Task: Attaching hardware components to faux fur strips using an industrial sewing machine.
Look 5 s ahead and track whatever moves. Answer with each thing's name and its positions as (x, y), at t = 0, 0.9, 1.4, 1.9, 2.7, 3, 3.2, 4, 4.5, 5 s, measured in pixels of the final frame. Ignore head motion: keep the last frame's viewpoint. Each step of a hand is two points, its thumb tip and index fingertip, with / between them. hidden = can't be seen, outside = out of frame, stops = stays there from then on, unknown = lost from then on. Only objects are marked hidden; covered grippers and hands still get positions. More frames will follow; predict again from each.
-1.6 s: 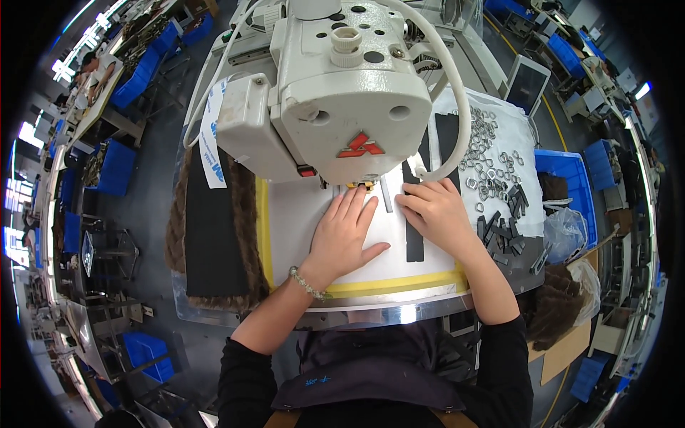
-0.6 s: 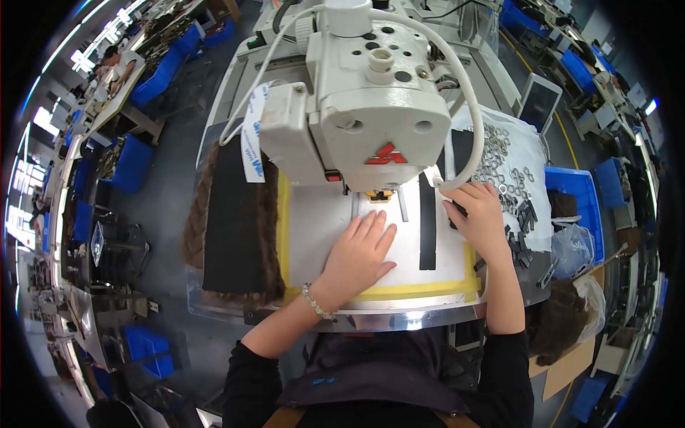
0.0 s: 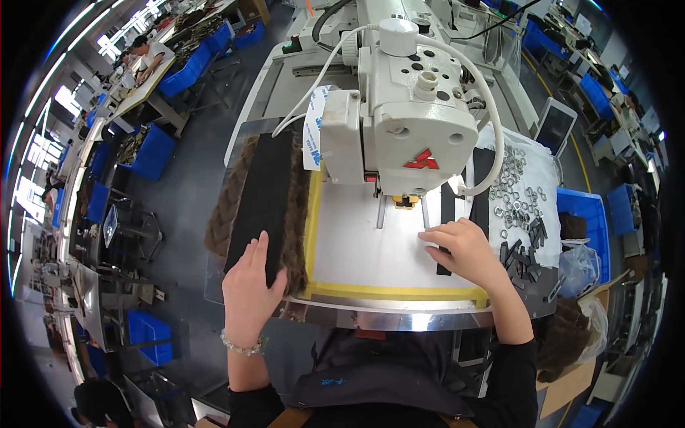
brown faux fur strip with black backing: (261, 209) (388, 332) (405, 355) (403, 306) (402, 297) stops
left hand: (278, 270)/(263, 229) (348, 320)/(337, 291) (380, 327)/(399, 314) (377, 305)/(404, 286) (381, 301)/(397, 290) (384, 297)/(394, 289) (388, 288)/(394, 279) (386, 282)/(398, 266) stops
right hand: (432, 250)/(425, 238) (409, 331)/(392, 304) (428, 352)/(402, 336) (428, 337)/(400, 315) (431, 295)/(412, 254) (427, 293)/(403, 246) (421, 284)/(399, 253) (421, 286)/(411, 266) (413, 282)/(399, 259) (414, 285)/(401, 263)

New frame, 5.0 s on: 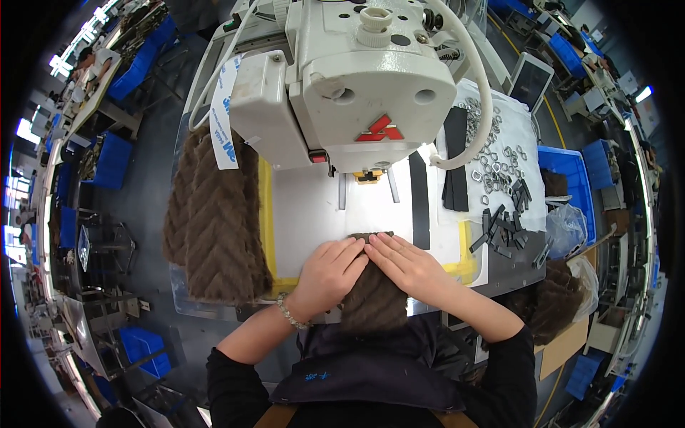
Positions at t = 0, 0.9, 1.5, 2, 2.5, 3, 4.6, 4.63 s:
brown faux fur strip with black backing: (375, 286) (377, 285) (378, 285) (383, 265) (378, 256) stops
left hand: (356, 269)/(364, 252) (357, 269)/(368, 247) (360, 265)/(369, 247) (363, 222)/(371, 206) (356, 206)/(362, 193) (353, 201)/(360, 187) (348, 209)/(357, 194) (348, 209)/(357, 194)
right hand: (389, 267)/(372, 244) (392, 269)/(378, 252) (393, 267)/(381, 253) (392, 226)/(382, 210) (387, 213)/(375, 196) (386, 207)/(377, 192) (384, 203)/(382, 197) (384, 204)/(382, 197)

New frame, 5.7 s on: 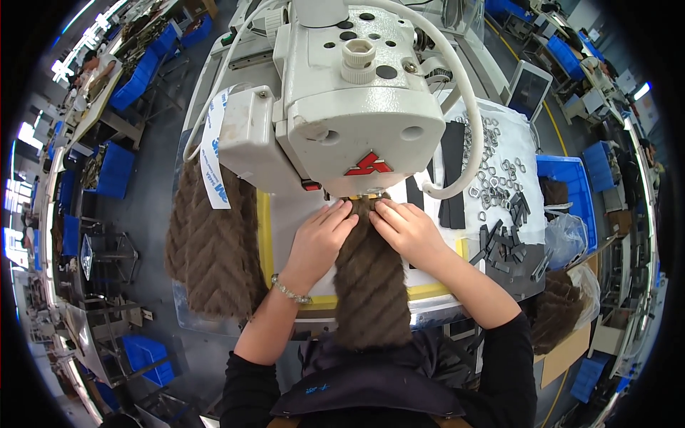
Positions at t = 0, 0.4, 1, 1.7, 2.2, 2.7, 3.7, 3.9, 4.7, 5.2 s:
left hand: (340, 229)/(352, 216) (349, 220)/(351, 202) (350, 230)/(352, 211) (350, 231)/(353, 212) unknown
right hand: (386, 229)/(378, 215) (391, 231)/(378, 216) (398, 226)/(386, 212) (387, 228)/(385, 220) (387, 228)/(385, 221) (387, 227)/(386, 221) (385, 225)/(388, 221) (385, 225)/(387, 220) (388, 278)/(373, 256) (387, 284)/(374, 261)

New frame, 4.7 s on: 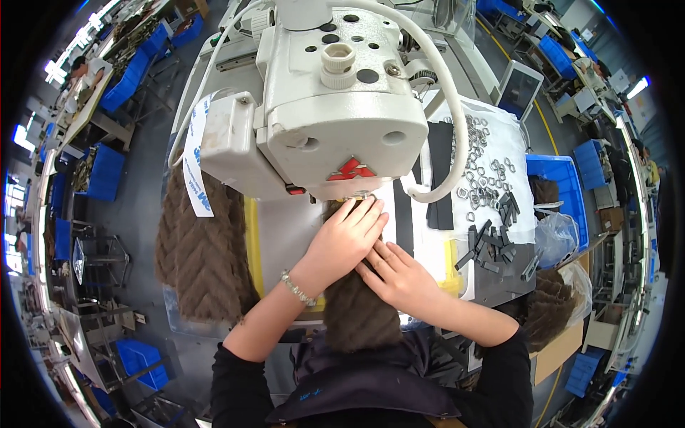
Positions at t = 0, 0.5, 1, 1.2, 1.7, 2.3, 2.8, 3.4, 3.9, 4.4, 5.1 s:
small silver metal ring: hidden hidden hidden hidden (454, 174) (446, 181) (385, 259) hidden hidden (361, 265) (362, 268)
short black strap tab: hidden hidden hidden hidden hidden hidden hidden hidden (483, 243) (471, 234) (461, 226)
left hand: (369, 235)/(381, 214) (358, 234)/(371, 218) (365, 248)/(373, 220) (370, 255)/(374, 220) (370, 260)/(375, 220) (370, 262)/(374, 226) (376, 275)/(386, 261) (361, 270)/(372, 257) (349, 266)/(359, 259) (353, 267)/(357, 263) (354, 270)/(353, 267)
right hand: (377, 280)/(362, 258) (376, 285)/(362, 263) (378, 286)/(367, 265) (391, 287)/(378, 267) (460, 183)/(460, 174) (453, 186)/(451, 179) (392, 262)/(393, 256) (459, 236)/(460, 226) (482, 245)/(489, 239) (471, 242)/(480, 239) (462, 234)/(465, 231)

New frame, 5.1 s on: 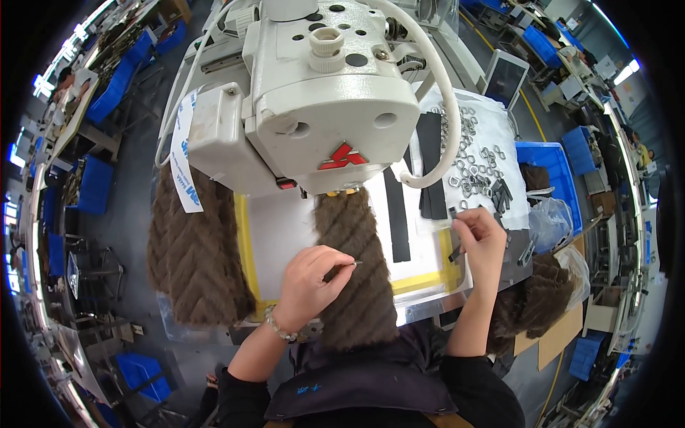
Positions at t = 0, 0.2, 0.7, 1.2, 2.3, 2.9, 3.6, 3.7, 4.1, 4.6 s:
small silver metal ring: (358, 262) (356, 264) (348, 258) (349, 256) (351, 259) (355, 262) (353, 262) (350, 258) (347, 256) (363, 191)
short black strap tab: (454, 215) (409, 236) (354, 267) (352, 263) (353, 267) (353, 267) (350, 263) (347, 260) (346, 252) (367, 190)
left hand: (349, 265)/(348, 262) (349, 266)/(346, 265) (343, 262)/(340, 258) (341, 261)/(339, 256) (343, 267)/(346, 251) (343, 266)/(354, 262) (341, 264)/(345, 258) (339, 262)/(342, 256) (337, 259)/(339, 253) (336, 256)/(344, 248)
right hand: (456, 223)/(459, 220) (411, 251)/(411, 245) (362, 280)/(358, 275) (359, 276)/(358, 270) (357, 283)/(359, 269) (356, 281)/(357, 270) (362, 275)/(358, 269) (359, 270)/(357, 264) (356, 264)/(355, 258) (365, 197)/(365, 189)

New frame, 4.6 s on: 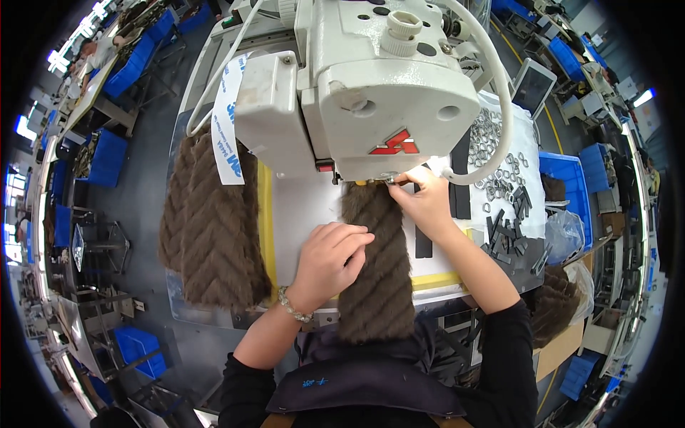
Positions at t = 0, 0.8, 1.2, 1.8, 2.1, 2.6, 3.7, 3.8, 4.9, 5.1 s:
small silver metal ring: (390, 183) (371, 195) (383, 191) (373, 188) stops
short black strap tab: (394, 182) (377, 190) (387, 187) (381, 187) (378, 188) (378, 187) hidden hidden hidden hidden
left hand: (359, 245)/(367, 239) (373, 221)/(364, 178) (372, 217)/(367, 181) (365, 219)/(363, 186) (363, 219)/(361, 184) (369, 213)/(366, 181) stops
right hand: (391, 190)/(392, 181) (379, 202)/(377, 193) (389, 199)/(389, 190) (382, 195)/(381, 185) (379, 196)/(379, 187) (379, 195)/(377, 187) (383, 209)/(374, 194) (383, 207)/(376, 194) (376, 193)/(376, 184) (376, 190)/(377, 183)

